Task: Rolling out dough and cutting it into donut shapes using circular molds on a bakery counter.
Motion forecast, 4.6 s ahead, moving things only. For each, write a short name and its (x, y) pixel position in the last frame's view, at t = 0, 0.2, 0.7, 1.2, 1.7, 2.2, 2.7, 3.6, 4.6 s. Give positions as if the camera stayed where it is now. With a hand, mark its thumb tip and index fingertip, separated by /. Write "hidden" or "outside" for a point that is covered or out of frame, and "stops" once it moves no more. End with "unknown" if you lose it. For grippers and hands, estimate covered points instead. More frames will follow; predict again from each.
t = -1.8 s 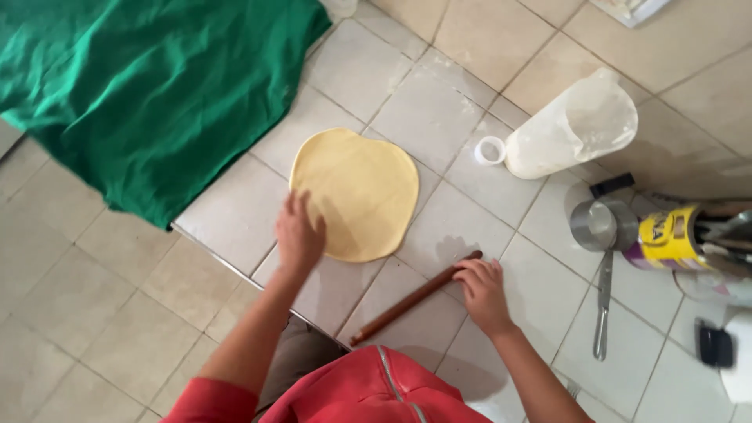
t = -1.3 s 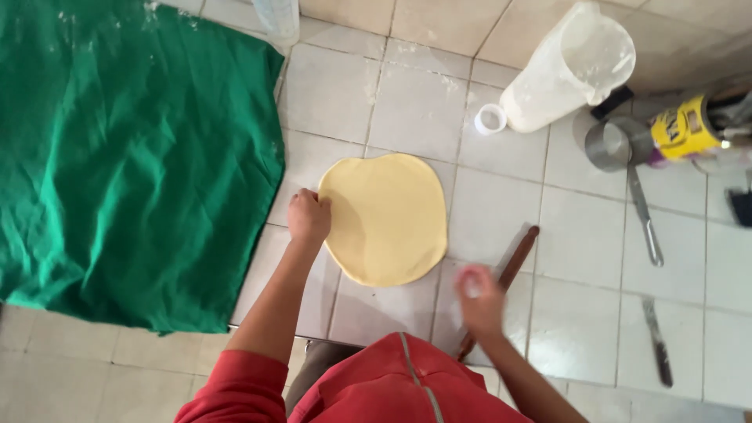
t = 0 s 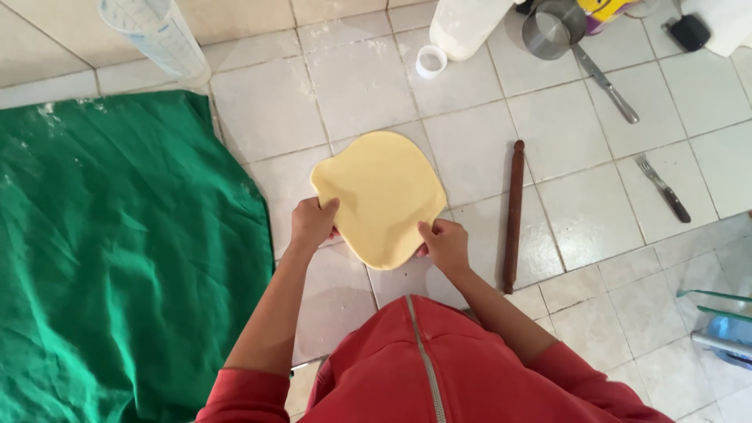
flat round sheet of yellow dough: (380, 200) (384, 193) (408, 191) stops
thin brown wooden rolling pin: (515, 216) (515, 216) (515, 216) (461, 192) (421, 245) (425, 191) (414, 170) (420, 196) (401, 148)
left hand: (337, 200)/(337, 214) (342, 171)/(346, 187) (407, 275)/(398, 267) (441, 289)/(435, 248) (394, 276)/(378, 243) (401, 171)/(361, 126) (387, 138)/(344, 95) (385, 205)/(364, 168) (359, 144)/(315, 120)
right hand: (419, 223)/(425, 243) (432, 192)/(433, 205) (499, 170)/(521, 169) (495, 223)/(493, 207) (470, 253)/(485, 212) (462, 171)/(478, 135) (447, 131)/(477, 93) (457, 194)/(468, 153) (421, 108)/(423, 60)

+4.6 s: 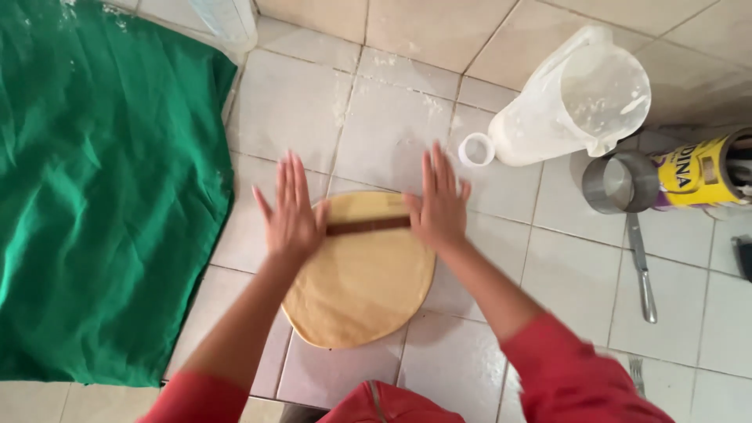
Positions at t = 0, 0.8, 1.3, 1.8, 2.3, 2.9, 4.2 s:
thin brown wooden rolling pin: (367, 226) (368, 259) (354, 338) (313, 340) (293, 263) (303, 280) (320, 230)
left hand: (328, 201)/(294, 159) (346, 266)/(307, 216) (357, 330)/(343, 276) (287, 356)/(278, 309) (310, 220)/(275, 168) (314, 221)/(286, 178) (307, 179)/(280, 130)
right hand: (407, 197)/(429, 155) (408, 262)/(436, 225) (401, 327)/(422, 294) (372, 346)/(379, 315) (341, 217)/(376, 173) (341, 231)/(379, 188) (403, 187)/(444, 160)

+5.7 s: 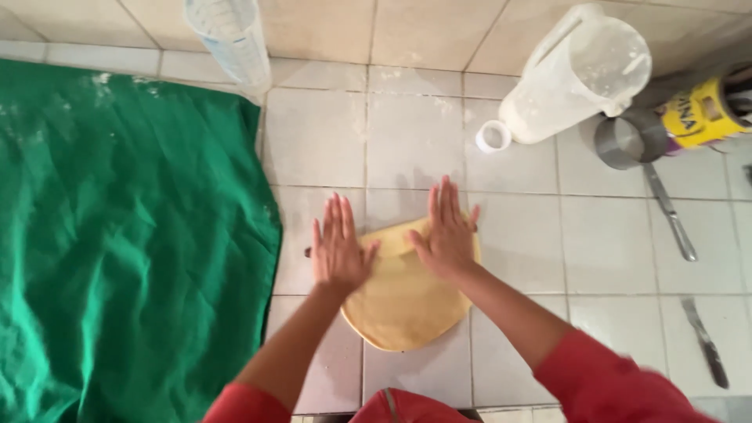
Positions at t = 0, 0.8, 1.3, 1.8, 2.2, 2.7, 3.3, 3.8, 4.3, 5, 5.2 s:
flat round sheet of yellow dough: (407, 286) (400, 286) (392, 284) (422, 341) (480, 362) (399, 279) stops
thin brown wooden rolling pin: (394, 241) (412, 243) (530, 307) (636, 380) (636, 380) (552, 299) (428, 371) (407, 363) (384, 286) (388, 290) (388, 317)
left hand: (378, 236)/(339, 195) (379, 215)/(368, 204) (398, 215)/(384, 209) (451, 335)/(426, 335) (433, 404)/(407, 405) (414, 348)/(398, 299) (309, 300)/(288, 273) (353, 377)/(342, 344) (349, 242)/(301, 204) (365, 254)/(324, 207) (367, 335)/(338, 284)
right hand: (409, 232)/(437, 186) (447, 249)/(448, 235) (521, 316)/(539, 313) (448, 299)/(468, 266) (525, 297)/(519, 288) (522, 282)/(549, 266) (423, 336)/(424, 318) (455, 345)/(464, 308) (417, 220)/(449, 184) (402, 238)/(427, 188) (407, 311)/(418, 265)

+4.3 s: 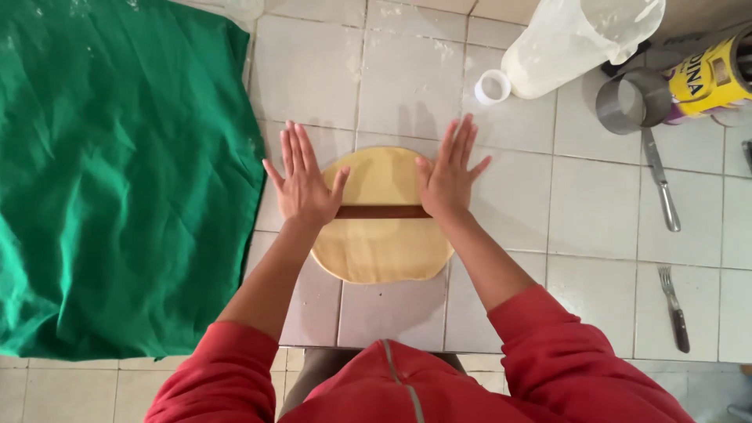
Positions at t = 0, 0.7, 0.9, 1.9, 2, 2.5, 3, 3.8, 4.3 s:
thin brown wooden rolling pin: (380, 211) (383, 217) (380, 245) (380, 177) (380, 170) (380, 153) (380, 166) (389, 196) (382, 219)
left hand: (347, 175)/(300, 130) (363, 189)/(325, 136) (357, 268)/(333, 216) (331, 196)/(307, 151) (335, 184)/(313, 142) (359, 170)/(312, 111) (352, 167)/(317, 119) (373, 142)/(350, 96) (388, 203)/(351, 152)
right hand: (419, 161)/(457, 124) (401, 178)/(434, 128) (398, 249)/(415, 206) (436, 192)/(467, 153) (439, 176)/(468, 138) (419, 165)/(446, 118) (412, 163)/(433, 120) (397, 141)/(428, 101) (392, 195)/(414, 157)

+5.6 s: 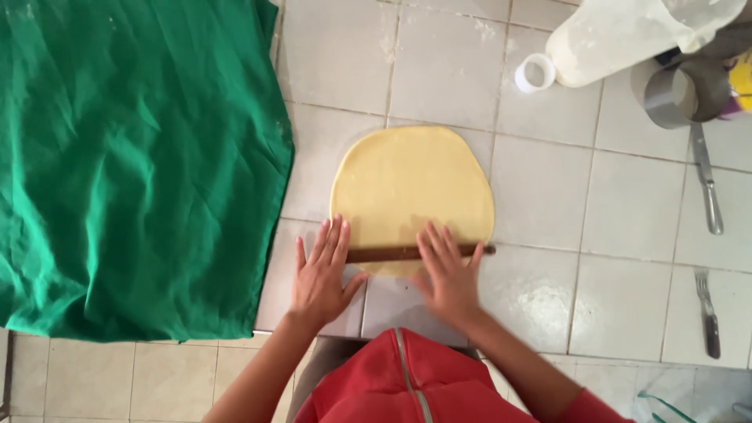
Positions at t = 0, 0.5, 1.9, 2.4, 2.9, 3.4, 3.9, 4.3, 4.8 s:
thin brown wooden rolling pin: (405, 253) (397, 245) (387, 257) (389, 174) (385, 176) (391, 191) (389, 145) (406, 154) (416, 183)
left hand: (367, 275)/(345, 223) (362, 255)/(332, 207) (370, 302)/(360, 251) (391, 158)/(385, 115) (386, 161)/(377, 111) (393, 213)/(386, 159) (347, 135)/(338, 107) (334, 165)/(336, 149) (399, 146)/(370, 86)
right hand: (417, 270)/(418, 236) (388, 260)/(415, 208) (414, 287)/(430, 243) (383, 148)/(417, 109) (369, 163)/(406, 107) (374, 213)/(410, 155) (441, 136)/(450, 114) (487, 164)/(486, 141) (450, 161)/(498, 132)

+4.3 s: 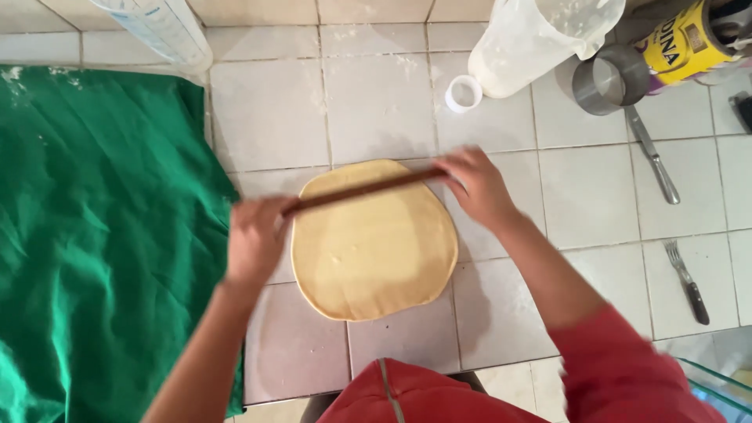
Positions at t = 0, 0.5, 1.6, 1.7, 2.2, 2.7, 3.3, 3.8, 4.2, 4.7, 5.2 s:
thin brown wooden rolling pin: (362, 190) (383, 212) (390, 173) (394, 170) (379, 203) (401, 295) (379, 269) (391, 244) (414, 201) (423, 195) (384, 228)
left hand: (297, 217)/(295, 202) (357, 182)/(314, 136) (381, 103)/(363, 58) (384, 95)/(367, 52) (362, 152)/(331, 105) (349, 326)/(348, 286) (332, 286)/(333, 232) (377, 233)/(376, 156) (423, 142)/(403, 74) (442, 130)/(446, 72) (405, 175)/(412, 124)
right hand: (443, 180)/(435, 160) (412, 183)/(449, 145) (420, 127)/(443, 98) (424, 127)/(440, 106) (403, 171)/(424, 139) (432, 337)/(453, 295) (401, 318)/(444, 293) (414, 255)/(464, 233) (470, 189)/(528, 183) (468, 178)/(523, 171) (438, 226)/(480, 217)

